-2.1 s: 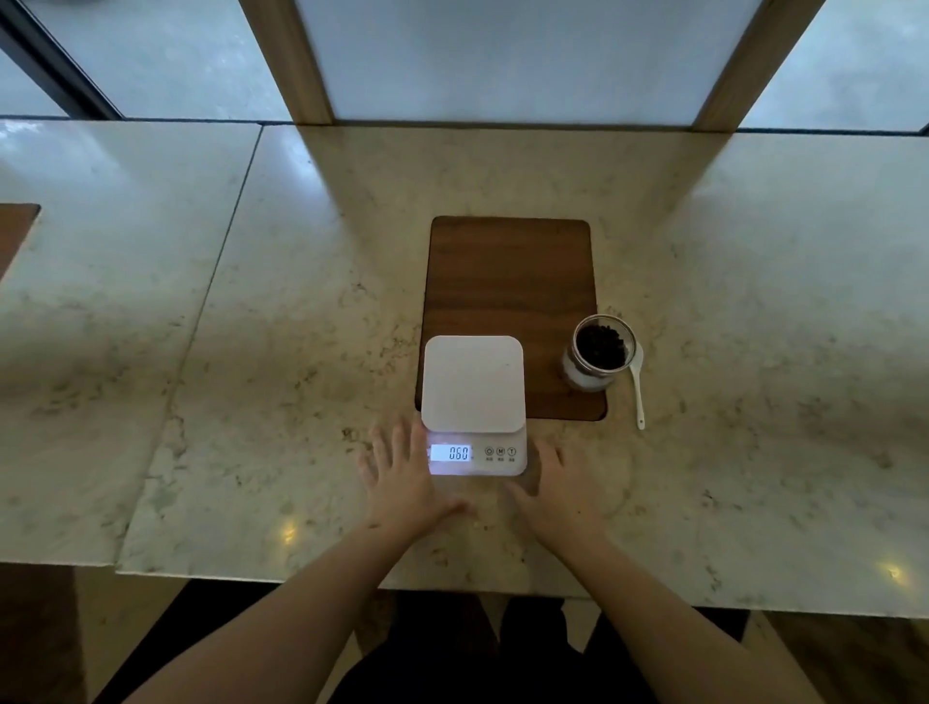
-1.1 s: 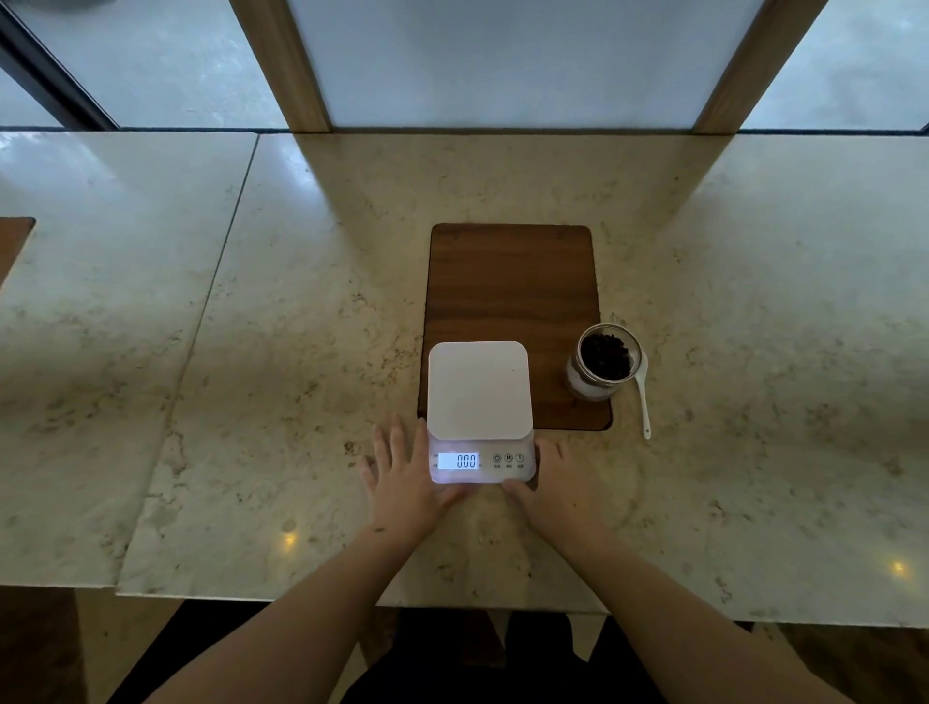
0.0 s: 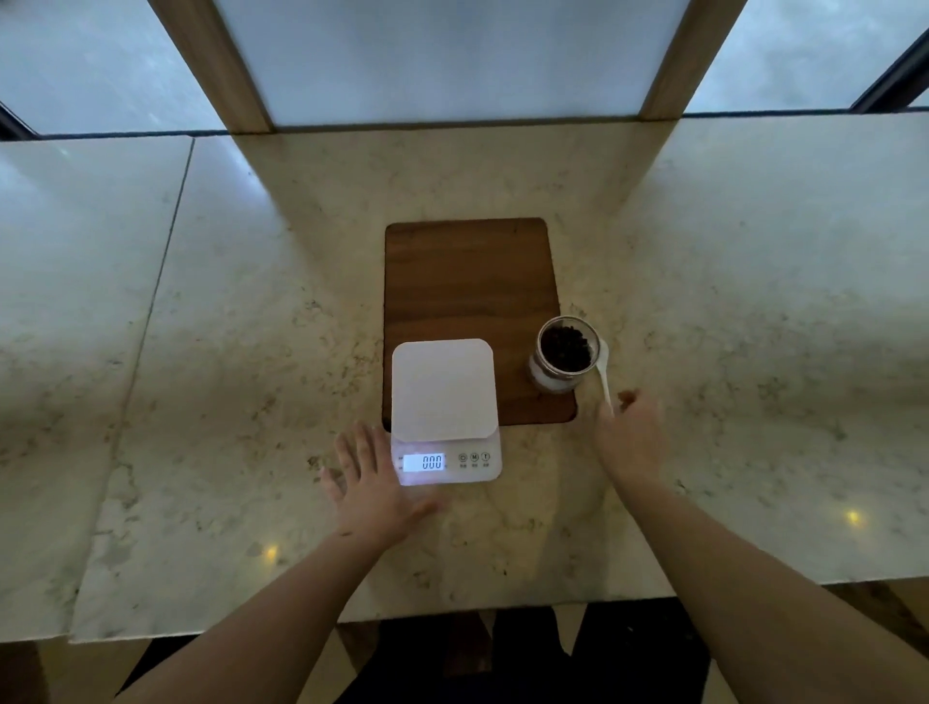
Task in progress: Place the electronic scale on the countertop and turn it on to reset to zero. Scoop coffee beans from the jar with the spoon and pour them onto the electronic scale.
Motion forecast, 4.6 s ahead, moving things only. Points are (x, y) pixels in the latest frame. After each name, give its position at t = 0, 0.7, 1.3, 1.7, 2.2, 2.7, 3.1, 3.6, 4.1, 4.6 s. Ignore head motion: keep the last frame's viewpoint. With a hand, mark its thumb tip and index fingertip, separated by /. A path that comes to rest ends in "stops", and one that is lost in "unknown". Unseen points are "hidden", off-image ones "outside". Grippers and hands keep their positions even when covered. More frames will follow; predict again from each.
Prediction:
small white spoon: (604, 375) (602, 375) (600, 319) (595, 338) (588, 353) (582, 355) (583, 356) (585, 357) (601, 334) (587, 358)
right hand: (604, 401)/(617, 402) (601, 401)/(609, 425) (615, 353)/(613, 367) (615, 341)/(616, 350) (613, 353)/(606, 363) (613, 356)/(607, 360) (610, 360)/(605, 365) (611, 364)/(607, 366) (629, 340)/(622, 349) (611, 354)/(603, 361)

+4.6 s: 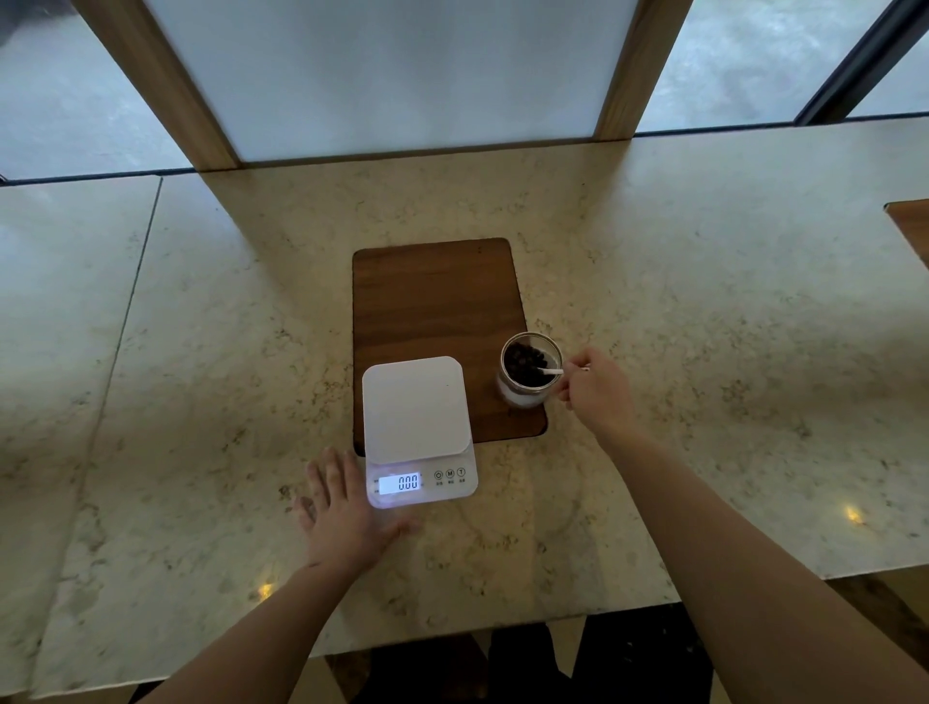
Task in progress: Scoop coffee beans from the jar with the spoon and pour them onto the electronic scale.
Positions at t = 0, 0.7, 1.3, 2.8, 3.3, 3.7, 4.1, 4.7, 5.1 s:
small white spoon: (550, 372) (546, 371) (546, 368) (483, 367) (445, 392) (439, 400) stops
spoonful of coffee beans: hidden hidden (522, 360) (460, 360) (424, 386) (419, 396) (418, 395) (413, 406) (413, 406)
right hand: (573, 366)/(566, 374) (576, 371)/(572, 374) (580, 375)/(578, 375) (521, 369)/(510, 370) (477, 395)/(468, 397) (470, 401)/(461, 404) (468, 403)/(460, 407) stops

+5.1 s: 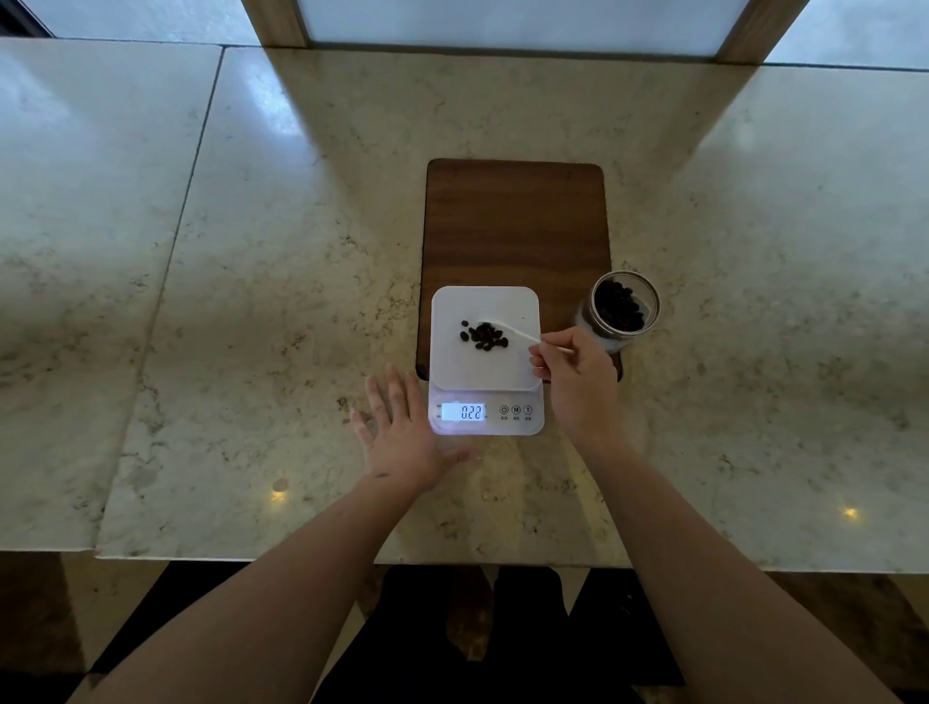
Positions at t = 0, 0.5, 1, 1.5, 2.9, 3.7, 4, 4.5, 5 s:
small white spoon: (517, 332) (562, 298) (654, 300) (650, 290) (637, 315) (641, 315) (644, 315) (612, 281) (541, 315)
spoonful of coffee beans: hidden hidden hidden hidden (613, 306) (615, 304) (620, 303) (585, 271) (513, 302)
right hand: (549, 346)/(542, 348) (601, 317)/(592, 314) (688, 307)/(678, 305) (696, 312)/(682, 307) (674, 323)/(665, 323) (680, 325)/(670, 324) (684, 328)/(674, 325) (659, 291)/(646, 289) (579, 326)/(564, 324)

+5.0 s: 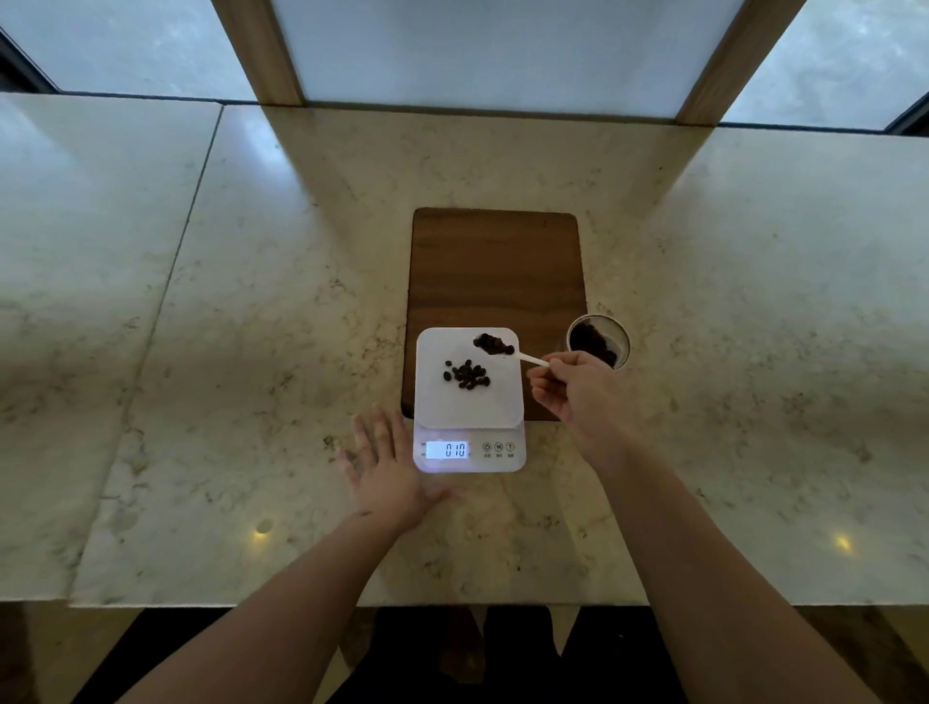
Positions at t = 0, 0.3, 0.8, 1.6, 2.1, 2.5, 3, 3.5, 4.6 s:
small white spoon: (520, 356) (514, 363) (512, 365) (511, 358) (511, 364) (510, 370) (521, 362) (668, 347) (632, 371)
spoonful of coffee beans: (493, 344) (491, 353) (489, 354) (484, 368) stops
right hand: (555, 366)/(542, 365) (546, 377)/(536, 373) (542, 378)/(533, 376) (541, 376)/(533, 375) (544, 380)/(533, 385) (544, 378)/(536, 385) (553, 374)/(543, 378) (648, 375)/(644, 373) (630, 392)/(637, 404)

